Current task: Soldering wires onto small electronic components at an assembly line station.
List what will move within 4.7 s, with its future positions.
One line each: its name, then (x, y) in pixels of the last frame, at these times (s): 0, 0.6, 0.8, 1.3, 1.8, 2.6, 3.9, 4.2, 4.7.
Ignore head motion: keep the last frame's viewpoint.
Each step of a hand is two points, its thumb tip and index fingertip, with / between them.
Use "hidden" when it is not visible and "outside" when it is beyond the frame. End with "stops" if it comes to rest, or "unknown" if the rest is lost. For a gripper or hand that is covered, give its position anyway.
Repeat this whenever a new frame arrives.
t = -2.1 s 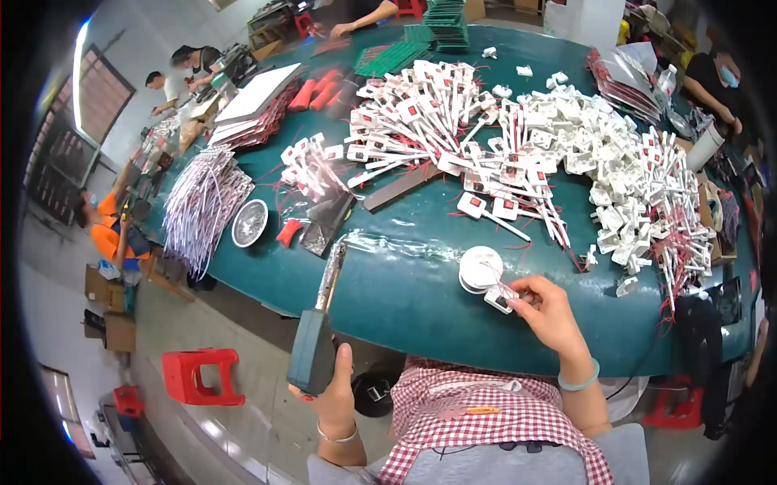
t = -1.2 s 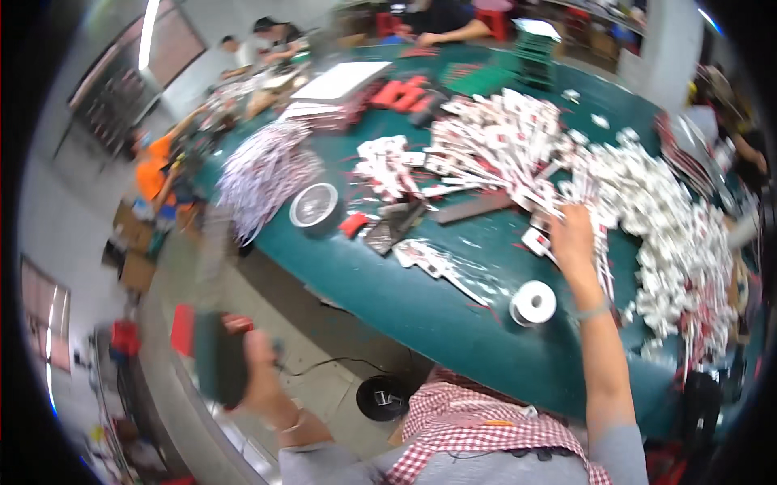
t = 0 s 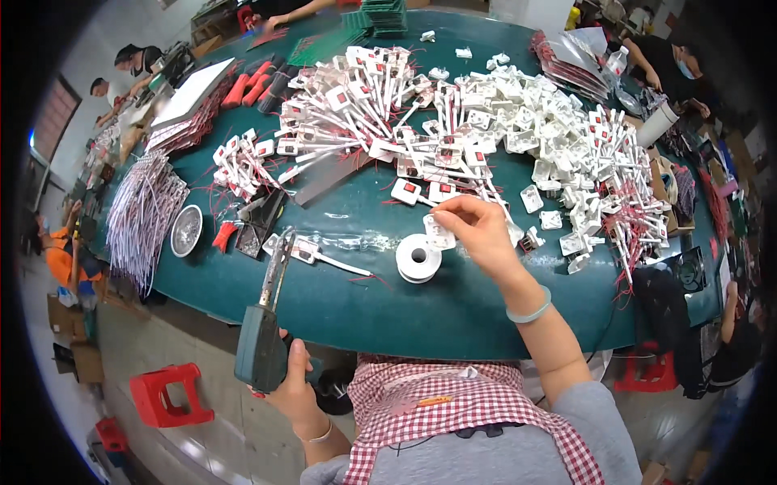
dark green soldering gun: (261, 330) (265, 329) (267, 326) (265, 326) (263, 329) (268, 317) (381, 251) (384, 261) (405, 280)
white square plastic cover: (439, 232) (421, 254) (420, 253) (418, 259) (415, 262) (423, 255) stops
white switch housing with tube and red wires: hidden hidden hidden hidden hidden hidden (433, 268) (432, 285) (438, 287)
left hand: (293, 342)/(275, 331) (300, 344)/(279, 329) (301, 343)/(281, 328) (298, 339)/(282, 328) (296, 341)/(278, 329) (301, 327)/(280, 314) (413, 281)/(393, 262) (423, 289)/(400, 270) (441, 301)/(424, 284)
right hand: (435, 218)/(433, 214) (438, 240)/(432, 227) (433, 242)/(430, 223) (425, 255)/(418, 243) (432, 255)/(416, 244) (510, 220)/(513, 210) (513, 282)/(510, 275) (506, 282)/(505, 273) (447, 282)/(447, 272)

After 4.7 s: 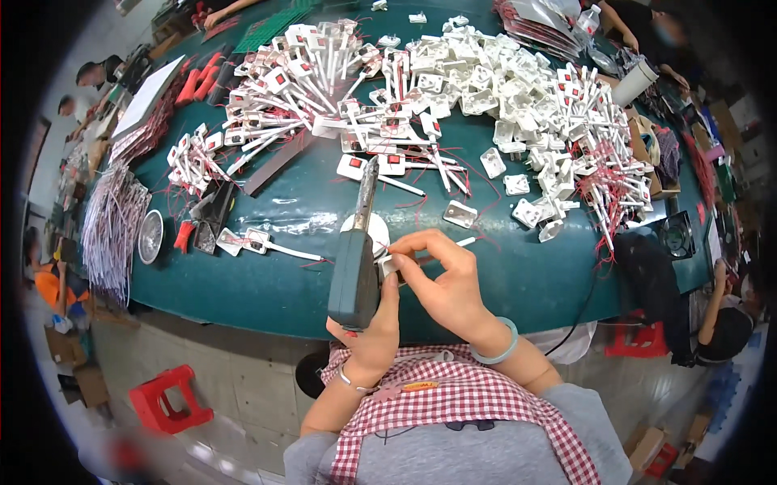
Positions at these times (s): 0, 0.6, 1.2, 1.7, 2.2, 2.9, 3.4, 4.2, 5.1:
dark green soldering gun: (354, 261) (339, 234) (337, 238) (316, 317) (324, 324) (324, 325) (323, 324) (323, 324) (313, 328)
left hand: (395, 280)/(375, 263) (365, 255)/(349, 250) (360, 259)/(344, 250) (341, 331)/(328, 325) (346, 339)/(333, 332) (344, 340)/(332, 335) (343, 340)/(331, 335) (343, 340)/(330, 335) (338, 343)/(322, 329)
right hand: (399, 260)/(398, 249) (395, 245)/(402, 241) (383, 236)/(392, 235) stops

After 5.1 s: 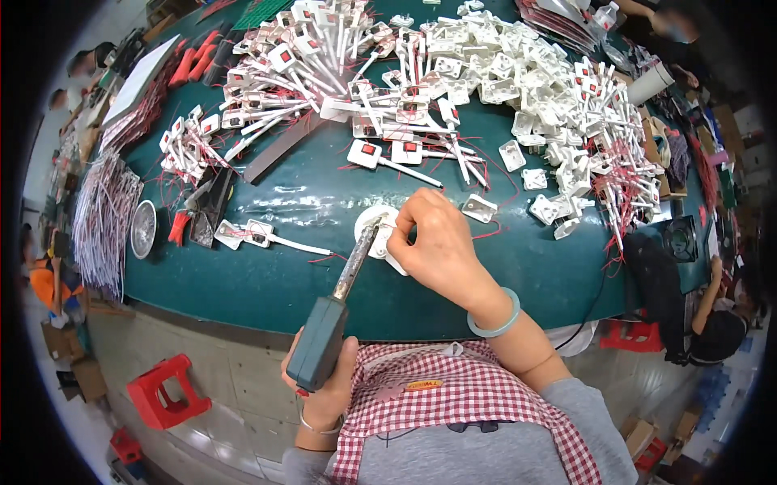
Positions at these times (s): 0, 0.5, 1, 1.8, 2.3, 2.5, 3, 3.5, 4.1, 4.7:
dark green soldering gun: (323, 327) (333, 320) (317, 296) (361, 235) (356, 231) (344, 231) (351, 216) (368, 200) (348, 202) (328, 234)
white switch housing with tube and red wires: (398, 263) (399, 263) (401, 263) (405, 262) (397, 261) (401, 264) (399, 251) (419, 254) (400, 259) (402, 268)
left hand: (349, 342)/(332, 328) (355, 338)/(342, 330) (351, 309)/(330, 293) (389, 256)/(371, 247) (382, 255)/(366, 243) (382, 250)/(362, 238) (373, 242)/(355, 232) (381, 223)/(358, 212) (368, 230)/(346, 214) (359, 256)/(341, 242)

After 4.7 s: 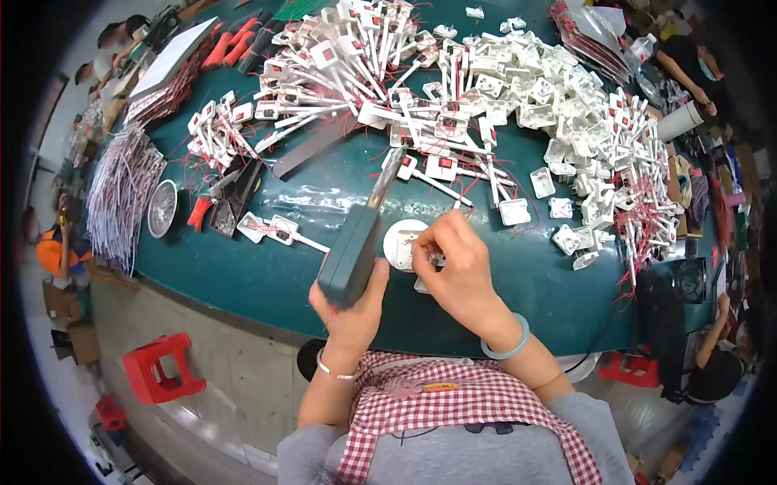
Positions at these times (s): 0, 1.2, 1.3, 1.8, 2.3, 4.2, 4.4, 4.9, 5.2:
dark green soldering gun: (354, 240) (347, 342) (351, 338) (356, 338) (351, 341) (313, 313) (330, 322) (340, 336) (353, 331)
white switch housing with tube and red wires: (425, 283) (418, 282) (417, 282) (417, 282) (420, 281) (437, 270) (440, 277) (422, 276) (419, 281)
left hand: (383, 265)/(366, 250) (371, 357)/(361, 352) (372, 356)/(363, 352) (375, 355)/(365, 351) (373, 358)/(363, 351) (338, 333)/(333, 312) (362, 345)/(347, 323) (365, 355)/(351, 340) (374, 350)/(357, 341)
right hand: (418, 249)/(426, 247) (417, 248)/(426, 246) (417, 248)/(426, 247) (416, 247)/(426, 247) (418, 249)/(426, 247) (432, 236)/(438, 239) (433, 242)/(440, 244) (417, 241)/(424, 242) (416, 247)/(424, 246)

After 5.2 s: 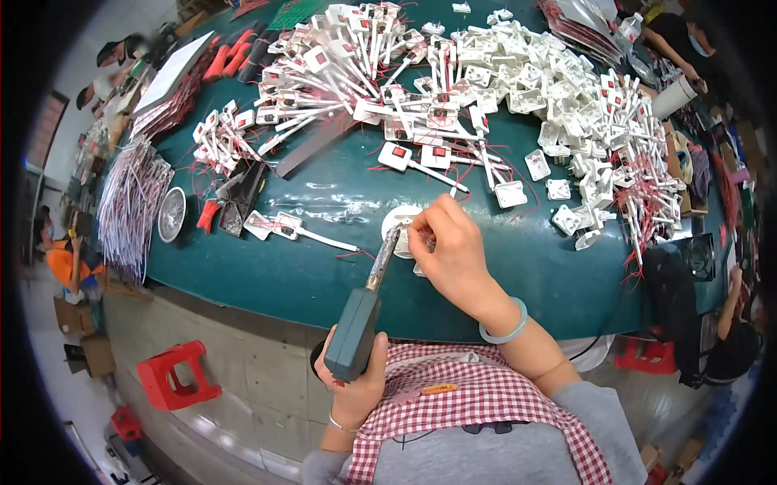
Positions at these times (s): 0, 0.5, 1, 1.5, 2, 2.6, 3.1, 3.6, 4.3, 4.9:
dark green soldering gun: (357, 319) (352, 321) (338, 328) (346, 315) (331, 321) (292, 327) (247, 350) (251, 333) (266, 336) (269, 327)
white square plastic cover: (404, 233) (404, 233) (404, 233) (404, 233) (412, 229) (379, 202) (274, 212) stops
white switch housing with tube and red wires: (421, 268) (420, 267) (419, 264) (432, 257) hidden hidden (300, 210) stops
white square plastic cover: (511, 194) (511, 194) (511, 194) (511, 194) (511, 194) (511, 194) (511, 194) (511, 193) (415, 223) (414, 228)
left hand: (378, 337)/(362, 329) (377, 340)/(364, 333) (368, 346)/(350, 329) (373, 335)/(357, 325) (357, 336)/(342, 328) (319, 339)/(302, 330) (272, 348)/(254, 342) (282, 330)/(265, 320) (299, 334)/(278, 318) (299, 329)/(278, 314)
right hand: (415, 233)/(422, 231) (414, 229)/(421, 229) (412, 229)/(419, 229) (420, 225)/(428, 223) (410, 244)/(411, 206) (357, 223)/(347, 173) (400, 166)/(395, 146) (510, 203)/(511, 173) (403, 241)/(416, 207) (428, 200)/(446, 177)

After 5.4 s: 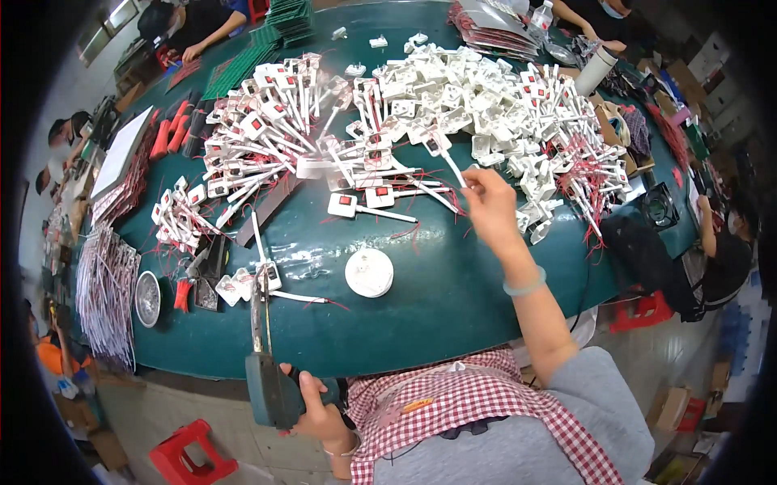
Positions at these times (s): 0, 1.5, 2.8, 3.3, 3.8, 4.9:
dark green soldering gun: (270, 376) (355, 283) (357, 268) (392, 252) (398, 251) (382, 244)
white switch housing with tube and red wires: (436, 142) (416, 308) (411, 320) (410, 313) (414, 300) (413, 300)
left hand: (300, 374)/(277, 365) (398, 293)/(376, 284) (397, 292)/(378, 279) (409, 293)/(388, 266) (420, 293)/(399, 268) (415, 285)/(401, 264)
right hand: (465, 194)/(464, 180) (414, 279)/(407, 276) (424, 311)/(422, 303) (428, 332)/(429, 324) (426, 323)/(424, 314) (424, 309)/(426, 303)

